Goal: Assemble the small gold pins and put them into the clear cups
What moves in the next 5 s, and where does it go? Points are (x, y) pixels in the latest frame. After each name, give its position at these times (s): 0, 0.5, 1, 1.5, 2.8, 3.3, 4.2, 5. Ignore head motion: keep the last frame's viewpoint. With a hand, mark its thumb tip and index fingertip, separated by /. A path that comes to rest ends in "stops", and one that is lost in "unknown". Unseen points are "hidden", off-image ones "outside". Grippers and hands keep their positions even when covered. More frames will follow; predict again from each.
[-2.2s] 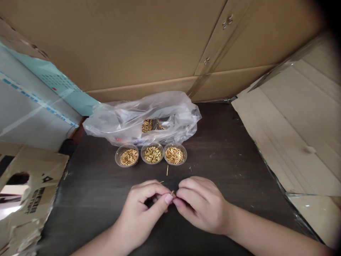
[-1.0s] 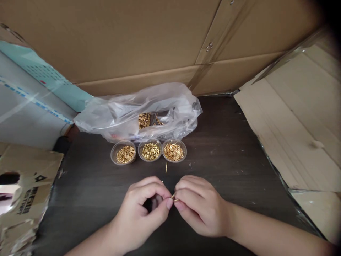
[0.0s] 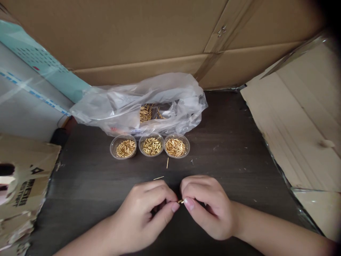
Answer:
gold pin: (181, 202) (181, 203) (180, 202) (175, 185) (172, 185) (173, 187) (176, 193) (173, 194)
left hand: (174, 203)/(176, 210) (175, 206)/(176, 211) (173, 203)/(174, 210) (171, 184)/(168, 194) (171, 182)/(165, 195) (169, 185)/(167, 197) (171, 193)/(173, 199) (170, 190)/(171, 200)
right hand: (186, 201)/(192, 212) (187, 200)/(196, 213) (185, 200)/(195, 212) (179, 186)/(189, 197) (175, 185)/(184, 199) (176, 186)/(186, 199) (181, 196)/(182, 203) (181, 195)/(183, 207)

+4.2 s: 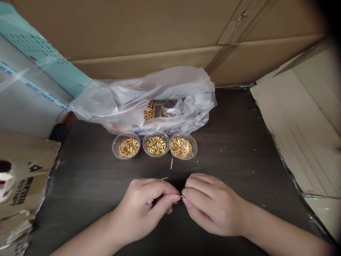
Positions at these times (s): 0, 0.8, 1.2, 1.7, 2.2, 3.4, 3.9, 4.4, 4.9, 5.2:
gold pin: (182, 196) (178, 196) (179, 195) (179, 191) (179, 196) (171, 186) (173, 188) (175, 189) (178, 190) (185, 196)
left hand: (177, 196)/(179, 202) (175, 192)/(176, 203) (177, 191)/(177, 202) (172, 193)/(175, 202) (169, 197)/(171, 207) (164, 191)/(155, 204) (154, 194)/(148, 209) (151, 197)/(149, 210) (170, 193)/(163, 204) (181, 198)/(176, 207)
right hand: (187, 199)/(188, 206) (186, 198)/(189, 210) (184, 195)/(188, 208) (186, 192)/(189, 202) (188, 199)/(196, 210) (195, 182)/(196, 193) (191, 179)/(205, 192) (189, 186)/(203, 199) (184, 191)/(186, 193) (192, 199)/(189, 202)

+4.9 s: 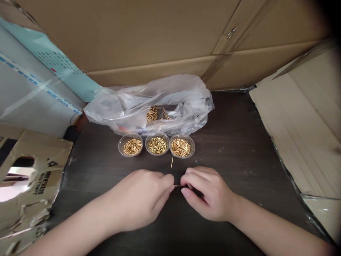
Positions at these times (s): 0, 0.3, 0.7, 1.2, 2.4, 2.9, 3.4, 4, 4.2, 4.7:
gold pin: (177, 186) (183, 190) (181, 193) (182, 193) (180, 186) (179, 188) (175, 181) stops
left hand: (170, 187)/(163, 197) (178, 191)/(175, 200) (177, 193)/(173, 202) (175, 191)/(175, 198) (176, 189)/(177, 186) (174, 188)/(178, 187) (177, 189)/(177, 170) (171, 181)/(173, 188) (170, 184)/(174, 185) (171, 185)/(174, 183)
right hand: (183, 186)/(184, 189) (189, 192)/(186, 196) (187, 197)/(187, 204) (186, 195)/(187, 202) (186, 188)/(186, 193) (184, 190)/(181, 193) (183, 181)/(181, 188) (183, 183)/(178, 185) (182, 182)/(178, 190) (181, 185)/(178, 188)

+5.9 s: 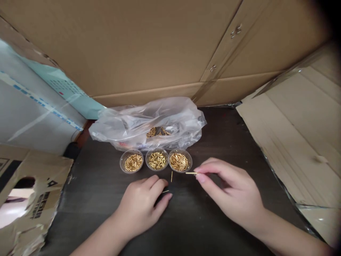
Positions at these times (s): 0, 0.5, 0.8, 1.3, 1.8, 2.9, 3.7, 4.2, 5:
gold pin: (191, 173) (160, 130) (175, 185) (178, 195) (166, 177) (166, 174) stops
thin gold pin: (165, 191) (165, 191) (165, 191) (165, 191) (165, 191) (168, 181) stops
gold pin: hidden hidden hidden hidden hidden (182, 158) (171, 180) (165, 191) (164, 191)
left hand: (168, 193)/(167, 188) (167, 191)/(166, 189) (166, 196)/(167, 183) (169, 199)/(175, 197) (163, 182)/(163, 183) (165, 186)/(156, 192) (166, 193)/(168, 186) (161, 194)/(170, 189) (161, 194)/(169, 191)
right hand: (199, 174)/(197, 175) (166, 130)/(164, 131) (186, 184)/(183, 188) (184, 193)/(181, 195) (181, 189)/(173, 181) (185, 158)/(188, 163) (177, 177)/(181, 182) (163, 160)/(166, 164) (159, 157)/(159, 160)

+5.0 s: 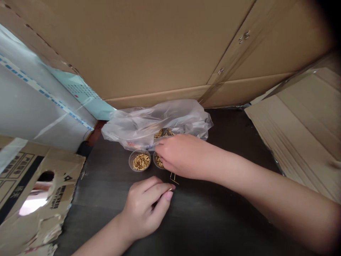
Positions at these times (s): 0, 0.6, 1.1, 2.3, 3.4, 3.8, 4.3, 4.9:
gold pin: (171, 189) (178, 192) (176, 195) (181, 193) (180, 196) (180, 195) stops
small gold pin sleeve: hidden hidden hidden (191, 188) (182, 197) (183, 196) stops
left hand: (169, 191)/(176, 189) (178, 193)/(183, 206) (178, 196)/(182, 203) (177, 196)/(182, 197) (177, 193)/(178, 202) (179, 193)/(178, 200) (179, 188)/(175, 205) (181, 185)/(173, 203)
right hand: (166, 157)/(166, 159) (194, 207)/(185, 200) (188, 195)/(179, 192) (193, 191)/(191, 193) (184, 199)/(183, 198) (185, 197)/(185, 202) (187, 191)/(193, 200) (186, 192)/(191, 202)

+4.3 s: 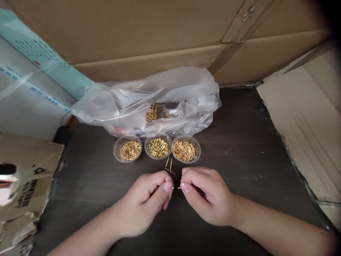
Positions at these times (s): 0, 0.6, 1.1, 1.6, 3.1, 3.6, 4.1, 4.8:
left hand: (173, 183)/(168, 202) (176, 179)/(166, 200) (175, 177)/(165, 199) (175, 176)/(164, 197) (172, 176)/(166, 200) (173, 177)/(161, 199) (175, 178)/(160, 201) (176, 187)/(161, 205)
right hand: (182, 185)/(190, 196) (181, 186)/(187, 198) (182, 184)/(186, 197) (181, 184)/(186, 197) (180, 188)/(180, 197) (181, 188)/(184, 202) (182, 188)/(186, 203) (183, 189)/(189, 205)

